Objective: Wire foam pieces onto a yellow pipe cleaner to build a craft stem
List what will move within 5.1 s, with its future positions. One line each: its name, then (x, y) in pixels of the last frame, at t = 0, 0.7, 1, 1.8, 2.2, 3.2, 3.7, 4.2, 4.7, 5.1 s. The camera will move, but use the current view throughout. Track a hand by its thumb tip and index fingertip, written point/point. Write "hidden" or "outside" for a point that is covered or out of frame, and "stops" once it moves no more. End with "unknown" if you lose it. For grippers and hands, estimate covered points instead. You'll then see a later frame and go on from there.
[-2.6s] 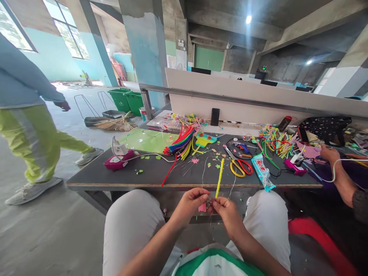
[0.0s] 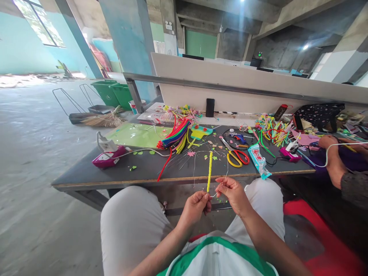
yellow pipe cleaner with wire: (209, 172) (210, 173) (211, 174) (212, 172) (209, 172) hidden hidden (253, 156) (214, 161) (211, 160)
thin silver wire: (194, 171) (195, 170) (195, 171) (196, 171) (192, 171) hidden hidden hidden (196, 159) (192, 160)
green pipe cleaner: (264, 145) (264, 145) (264, 145) (264, 145) (264, 145) (272, 145) (261, 128) (191, 120) (183, 127) (183, 127)
left hand: (210, 194)/(209, 200) (210, 195)/(209, 201) (211, 196)/(211, 203) (209, 198)/(213, 203) (203, 195)/(209, 202) (279, 142)/(268, 135) (270, 133)/(266, 127) (191, 123)/(188, 114) (205, 188)/(206, 187) (203, 184)/(201, 184)
right hand: (219, 186)/(217, 181) (215, 193)/(213, 190) (214, 193)/(214, 197) (207, 196)/(204, 192) (204, 195)/(202, 191) unknown

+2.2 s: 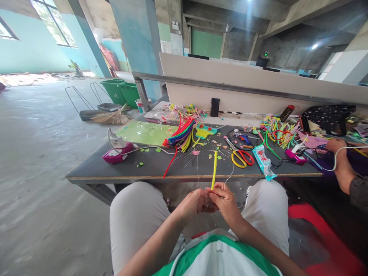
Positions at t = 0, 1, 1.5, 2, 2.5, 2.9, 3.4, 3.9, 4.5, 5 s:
yellow pipe cleaner with wire: (214, 170) hidden hidden (260, 157) (220, 160) (217, 159) (216, 162) (219, 158) (229, 147) (226, 153)
thin silver wire: (198, 169) hidden hidden hidden (203, 157) (199, 158) (195, 157) (202, 157) (215, 151) (213, 154)
green pipe cleaner: (270, 147) (278, 146) (267, 128) (197, 119) (190, 126) stops
left hand: (208, 193)/(214, 200) (285, 144)/(275, 136) (277, 134)/(272, 128) (197, 122)/(195, 113) (212, 186)/(213, 185) (209, 182)/(208, 182) (207, 179)/(203, 179) (213, 183)/(211, 179) (223, 189)/(224, 195) (225, 194)/(228, 196)

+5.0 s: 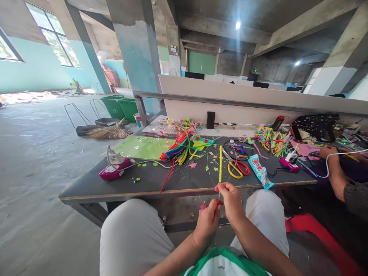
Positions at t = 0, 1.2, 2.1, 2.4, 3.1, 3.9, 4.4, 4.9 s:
yellow pipe cleaner with wire: (220, 165) (211, 175) (208, 181) (208, 182) (206, 182) (211, 182) (212, 181) (209, 185)
thin silver wire: (208, 167) (193, 176) (191, 176) (191, 176) (189, 176) (197, 179) (195, 177) (188, 176)
left hand: (221, 207)/(224, 209) (211, 193)/(212, 199) (209, 195)/(208, 201) (210, 197)/(209, 202) (208, 198)/(207, 203) (209, 203)/(210, 203) (204, 199)/(205, 195) (190, 184)/(193, 191)
right hand: (220, 183)/(217, 189) (211, 198)/(210, 207) (208, 202)/(207, 213) (209, 204)/(208, 214) (206, 204)/(206, 214) (211, 203)/(209, 212) (212, 203)/(210, 213) (211, 207)/(210, 216)

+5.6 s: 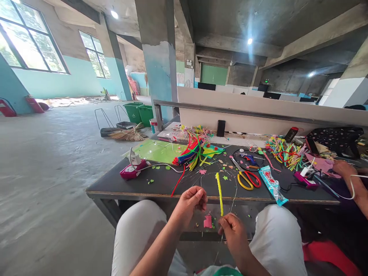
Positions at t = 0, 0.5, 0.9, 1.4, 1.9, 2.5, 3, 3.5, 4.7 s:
thin silver wire: (201, 180) (206, 176) (201, 174) (206, 182) (203, 183) (205, 187) (206, 190) (202, 186) (197, 186)
left hand: (202, 190)/(204, 197) (203, 177)/(202, 185) (200, 177)/(197, 183) (207, 192)/(211, 196) (206, 193)/(205, 199) (212, 211)/(214, 209) (216, 214)/(219, 212) (215, 212)/(218, 214) (218, 216)/(220, 219)
right hand: (222, 217)/(219, 228) (222, 218)/(220, 232) (219, 221)/(217, 235) (223, 216)/(220, 228) (222, 216)/(219, 228) (222, 215)/(220, 225) (220, 216)/(217, 225) (218, 216)/(217, 226) (222, 219)/(213, 219)

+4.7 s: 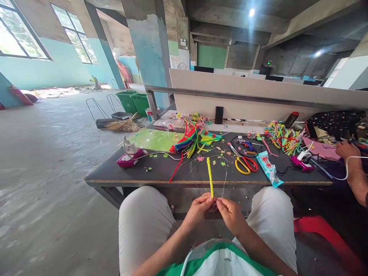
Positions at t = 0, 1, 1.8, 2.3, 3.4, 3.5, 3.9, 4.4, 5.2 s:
yellow pipe cleaner with wire: (210, 178) (217, 177) (222, 179) (225, 180) (222, 176) stops
thin silver wire: (193, 172) (201, 170) (206, 168) (209, 169) (207, 170) (208, 170) (208, 172) (211, 171) (207, 173)
left hand: (213, 198)/(216, 201) (216, 199)/(217, 204) (219, 199)/(216, 208) (220, 200)/(219, 207) (218, 198)/(221, 200) (219, 198)/(222, 200) (220, 202)/(221, 206) stops
right hand: (217, 201)/(209, 201) (215, 200)/(211, 191) (222, 202)/(217, 199) (219, 200)/(221, 201) (218, 194)/(219, 196) (218, 194)/(219, 196) (219, 196)/(218, 195) (219, 196)/(217, 196) (219, 199)/(213, 199)

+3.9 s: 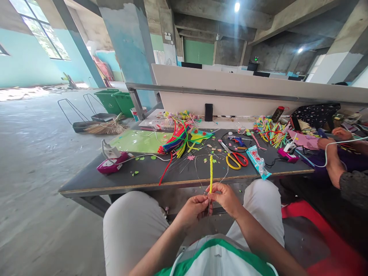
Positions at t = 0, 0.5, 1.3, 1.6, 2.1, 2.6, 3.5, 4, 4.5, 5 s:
left hand: (210, 200)/(212, 204) (210, 198)/(212, 205) (208, 200)/(210, 204) (209, 200)/(210, 207) (209, 203)/(209, 208) (209, 200)/(208, 209) (209, 204)/(212, 208) (213, 204)/(213, 218) (211, 204)/(210, 217) (209, 203)/(210, 208)
right hand: (209, 194)/(208, 193) (209, 194)/(207, 195) (209, 197)/(204, 197) (209, 200)/(200, 200) (208, 203)/(201, 197) (205, 202)/(201, 199) (208, 195)/(207, 196) (210, 194)/(208, 196) (209, 197)/(207, 200) (218, 187)/(216, 189)

